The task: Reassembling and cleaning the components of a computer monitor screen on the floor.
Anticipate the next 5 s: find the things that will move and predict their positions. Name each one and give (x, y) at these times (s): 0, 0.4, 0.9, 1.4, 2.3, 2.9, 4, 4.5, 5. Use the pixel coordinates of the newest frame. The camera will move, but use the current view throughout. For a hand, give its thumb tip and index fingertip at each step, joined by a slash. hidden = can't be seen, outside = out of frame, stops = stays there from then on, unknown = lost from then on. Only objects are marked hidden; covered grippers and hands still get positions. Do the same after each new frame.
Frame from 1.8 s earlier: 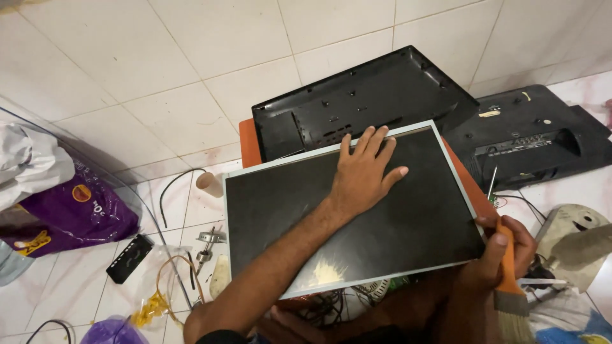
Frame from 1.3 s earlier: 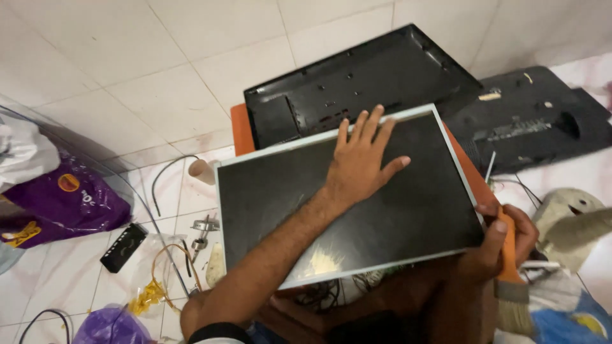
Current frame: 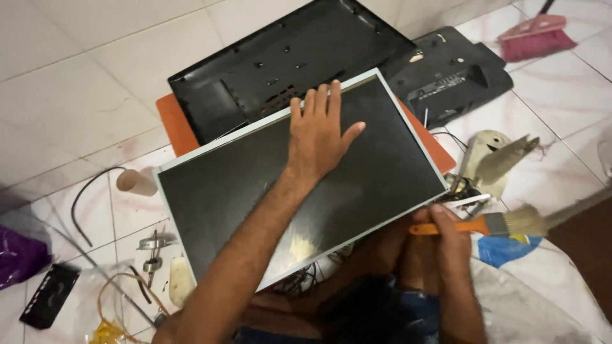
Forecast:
orange-handled paintbrush: (483, 225) (519, 196) (552, 182) (573, 227) (549, 231) stops
purple-handled knife: (464, 202) (464, 202) (464, 202) (464, 202) (469, 202) (547, 194) (486, 258) (501, 258) (517, 250)
left hand: (364, 125)/(335, 82) (362, 126)/(337, 83) (359, 124)/(338, 86) (364, 124)/(344, 88) (371, 127)/(361, 92) (422, 211)/(436, 161) (425, 204)/(431, 152) (422, 204)/(431, 159) (433, 196)/(439, 168)
right hand: (440, 208)/(425, 215) (429, 198)/(425, 191) (424, 200)/(415, 200) (522, 246)/(526, 260) (455, 205)/(454, 219) (552, 206)/(544, 207) (465, 237)/(453, 246) (470, 238)/(461, 247) (474, 231)/(460, 241)

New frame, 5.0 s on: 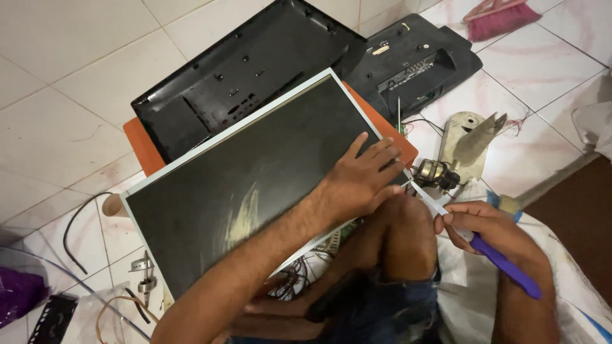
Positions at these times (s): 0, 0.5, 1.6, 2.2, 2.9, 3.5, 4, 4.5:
purple-handled knife: (473, 239) (477, 241) (466, 174) (467, 230) (476, 233) (481, 228) (467, 245) (480, 244)
left hand: (400, 190)/(402, 161) (402, 178)/(403, 166) (378, 218)/(380, 182) (374, 210)/(369, 169) (374, 212)/(370, 169) (376, 213)/(371, 170) (371, 212)/(369, 171) (371, 209)/(368, 171)
right hand: (450, 218)/(438, 230) (454, 223)/(438, 236) (440, 160)/(428, 173) (442, 233)/(440, 223) (436, 231)/(437, 216) (445, 232)/(439, 209) (422, 233)/(422, 210) (446, 239)/(433, 213)

